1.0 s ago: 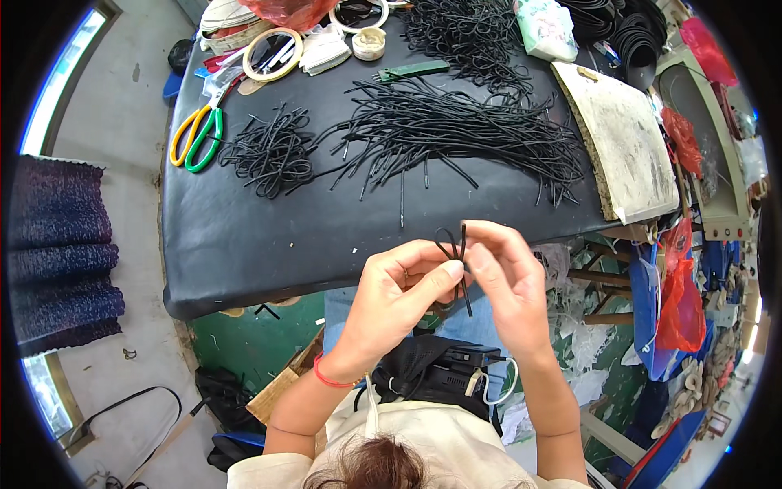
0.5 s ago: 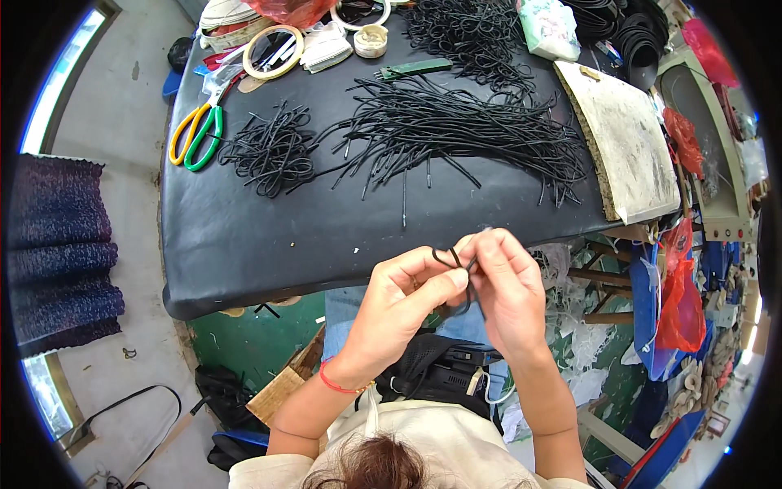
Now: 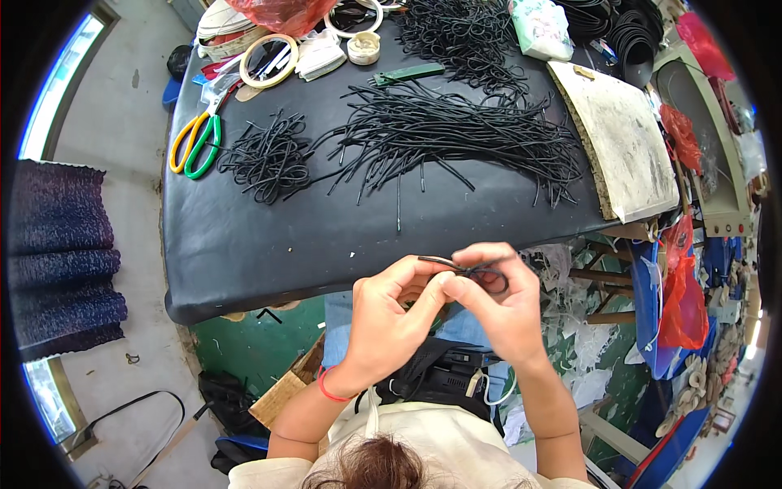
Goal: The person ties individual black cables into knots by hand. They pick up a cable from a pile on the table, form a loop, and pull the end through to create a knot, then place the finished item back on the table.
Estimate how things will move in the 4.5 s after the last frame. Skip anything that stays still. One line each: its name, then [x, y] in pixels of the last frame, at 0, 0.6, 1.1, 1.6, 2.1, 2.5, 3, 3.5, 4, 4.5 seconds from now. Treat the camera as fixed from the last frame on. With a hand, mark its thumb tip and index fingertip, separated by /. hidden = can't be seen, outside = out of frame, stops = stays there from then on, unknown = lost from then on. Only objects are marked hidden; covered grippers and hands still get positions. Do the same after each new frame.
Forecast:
black cable: [466, 271] [440, 258] [440, 267] [437, 271] [441, 276] [441, 273] [432, 265] hidden hidden hidden
black cable: hidden hidden hidden hidden hidden hidden hidden hidden [463, 205] [411, 222]
left hand: [447, 277]/[449, 267] [428, 262]/[425, 256] [422, 260]/[433, 253] [429, 275]/[434, 259] [435, 283]/[437, 268] [427, 277]/[436, 266] [411, 265]/[418, 252] [365, 188]/[351, 155] [412, 259]/[421, 251] [405, 238]/[414, 224]
right hand: [461, 275]/[464, 260] [451, 255]/[451, 253] [464, 255]/[454, 259] [449, 274]/[447, 273] [448, 288]/[441, 278] [458, 278]/[448, 274] [450, 260]/[440, 259] [450, 153]/[450, 142] [479, 204]/[491, 193] [433, 247]/[430, 233]

